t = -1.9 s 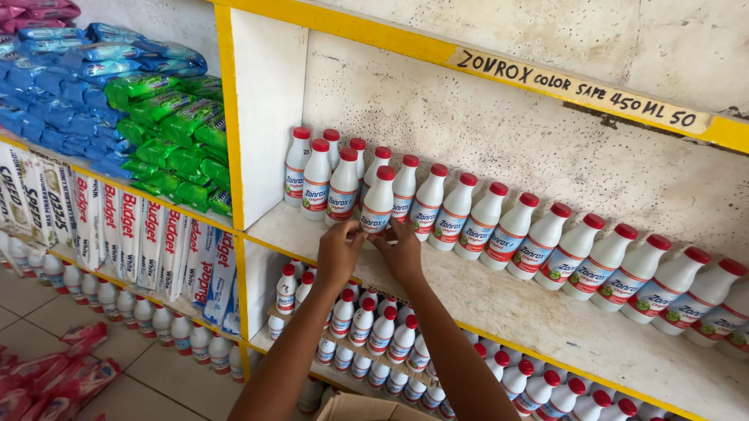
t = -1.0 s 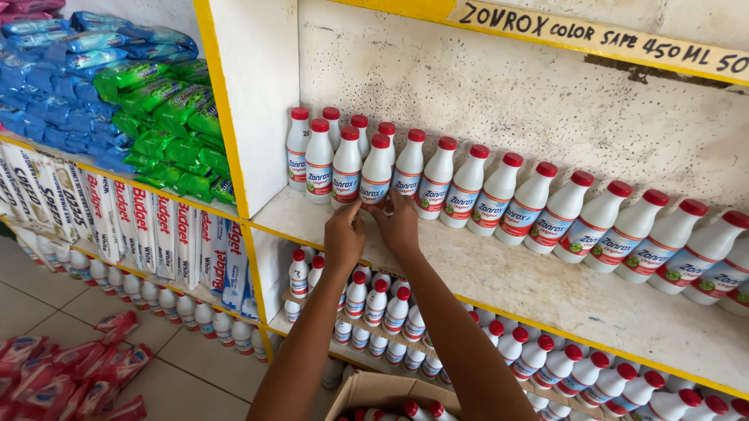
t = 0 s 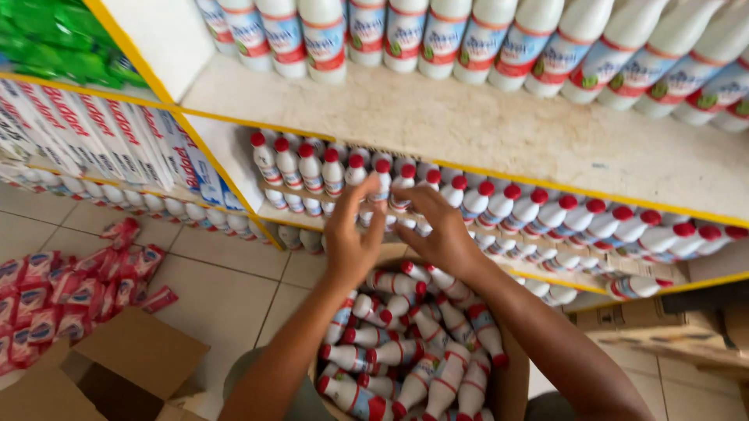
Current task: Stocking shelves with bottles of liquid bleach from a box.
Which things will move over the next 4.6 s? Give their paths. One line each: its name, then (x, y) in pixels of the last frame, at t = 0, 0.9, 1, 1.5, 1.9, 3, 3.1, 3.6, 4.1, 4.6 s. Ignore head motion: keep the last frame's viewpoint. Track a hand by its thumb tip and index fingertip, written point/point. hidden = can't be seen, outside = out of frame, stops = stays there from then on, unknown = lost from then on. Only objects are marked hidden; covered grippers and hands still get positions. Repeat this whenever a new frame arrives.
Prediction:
white bleach bottle with red cap: hidden (449, 385) (449, 385) (449, 351) (465, 286) (399, 66) (393, 57) (368, 32) (360, 25) (361, 29)
left hand: (380, 205)/(373, 180) (432, 398)/(442, 358) (435, 395)/(444, 357) (458, 357)/(453, 330) (474, 293)/(459, 270) (393, 115)/(375, 70) (392, 111)/(372, 64) (371, 84)/(345, 53) (361, 82)/(343, 58) (364, 86)/(341, 59)
right hand: (396, 230)/(395, 190) (475, 388)/(448, 354) (475, 392)/(449, 353) (455, 365)/(444, 334) (464, 296)/(456, 264) (399, 109)/(415, 76) (394, 101)/(409, 69) (373, 79)/(387, 60) (369, 77)/(379, 50) (373, 89)/(384, 59)

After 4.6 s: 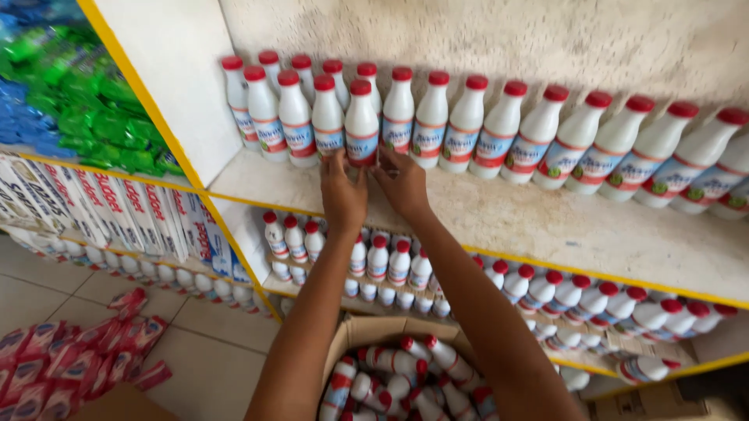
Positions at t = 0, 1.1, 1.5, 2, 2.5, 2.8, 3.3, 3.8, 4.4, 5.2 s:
white bleach bottle with red cap: hidden (444, 366) (444, 358) (441, 334) (433, 212) (410, 189) (394, 157) (388, 133) (393, 132) (401, 128)
left hand: (364, 168)/(344, 147) (442, 381)/(442, 360) (443, 365)/(437, 354) (430, 341)/(420, 327) (417, 222)/(404, 205) (398, 206)/(385, 186) (388, 191)/(375, 169) (386, 170)/(373, 164) (387, 172)/(377, 170) outside
right hand: (372, 170)/(381, 147) (453, 380)/(459, 372) (448, 370)/(459, 360) (440, 357)/(446, 322) (431, 238)/(432, 198) (412, 216)/(416, 174) (396, 199)/(406, 152) (400, 175)/(403, 146) (401, 175)/(404, 156) outside/(445, 416)

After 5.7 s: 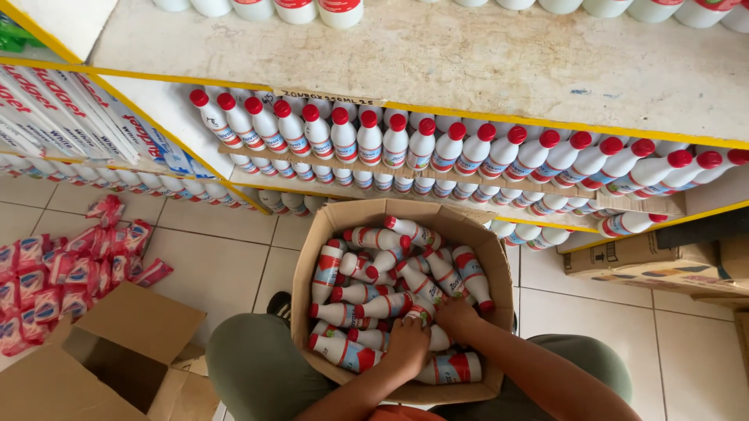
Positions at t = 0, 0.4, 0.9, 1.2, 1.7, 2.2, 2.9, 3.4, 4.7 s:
white bleach bottle with red cap: (421, 312) (429, 302) (450, 138) (421, 39) outside outside outside outside outside
left hand: (427, 354)/(424, 333) (428, 294)/(417, 277) (502, 106)/(442, 96) outside outside outside outside (392, 216)/(391, 209) (377, 255)/(383, 224)
right hand: (462, 340)/(445, 320) (450, 320)/(420, 295) (421, 182)/(447, 115) (392, 98)/(418, 40) (365, 16)/outside outside (374, 2)/outside (411, 214)/(415, 187) (386, 266)/(383, 237)

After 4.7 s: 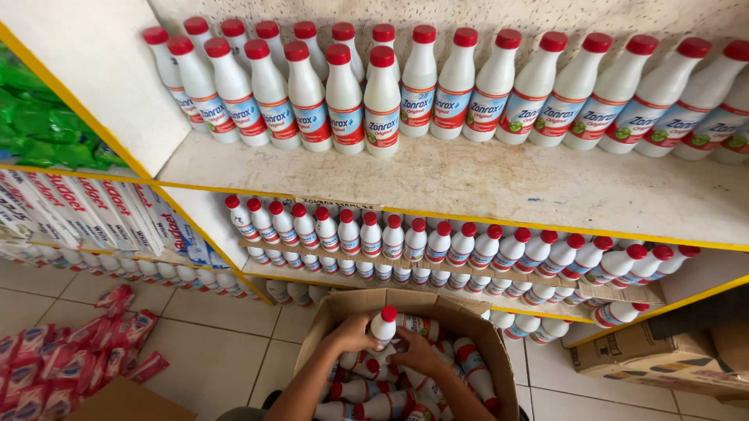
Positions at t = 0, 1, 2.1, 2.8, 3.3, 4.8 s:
white bleach bottle with red cap: (382, 331) (428, 159) (415, 106) stops
left hand: (380, 349)/(386, 316) (420, 190)/(408, 165) (406, 157)/(399, 135) (403, 168)/(402, 148) (427, 363)/(421, 349) (398, 388)/(388, 351)
right hand: (389, 361)/(386, 330) (411, 205)/(445, 191) (412, 154)/(428, 141) (420, 181)/(440, 136) (443, 371)/(441, 354) (417, 401)/(408, 365)

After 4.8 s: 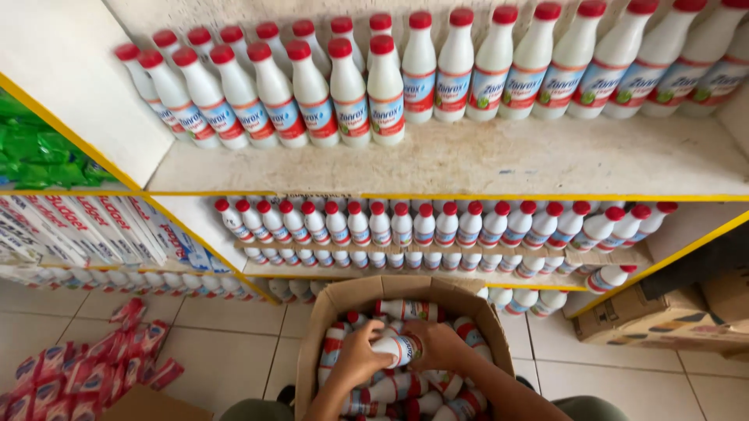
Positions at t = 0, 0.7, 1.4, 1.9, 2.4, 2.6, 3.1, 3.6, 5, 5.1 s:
white bleach bottle with red cap: (393, 350) (445, 186) (419, 102) (409, 86) (406, 75) (405, 74) (388, 100) stops
left hand: (393, 360)/(382, 327) (444, 176)/(427, 136) (422, 112)/(403, 86) (408, 122)/(398, 110) (406, 129)/(403, 110) (405, 128)/(402, 109) (405, 138)/(402, 116) (411, 323)/(405, 307) (423, 369)/(415, 378) (420, 362)/(412, 367)
right hand: (412, 370)/(402, 339) (420, 208)/(447, 185) (405, 142)/(435, 120) (409, 131)/(428, 105) (413, 128)/(430, 99) (415, 126)/(430, 99) (416, 140)/(440, 109) (416, 339)/(414, 318) (422, 379)/(422, 357) (420, 370)/(423, 349)

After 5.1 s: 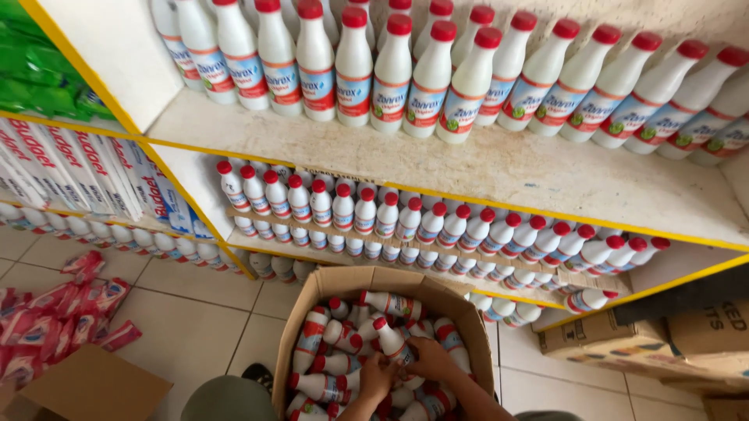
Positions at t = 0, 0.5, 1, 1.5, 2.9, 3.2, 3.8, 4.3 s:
white bleach bottle with red cap: (394, 344) (434, 263) (494, 149) (495, 104) (498, 123) stops
left hand: (401, 359)/(392, 363) (431, 289)/(413, 265) (480, 179)/(470, 147) (471, 153)/(468, 119) (458, 217)/(453, 180) (427, 317)/(420, 303) outside outside/(399, 420)
right hand: (403, 368)/(407, 347) (433, 291)/(449, 257) (479, 184)/(508, 149) (475, 143)/(506, 117) (492, 180)/(497, 167) (433, 324)/(427, 302) outside outside/(434, 415)

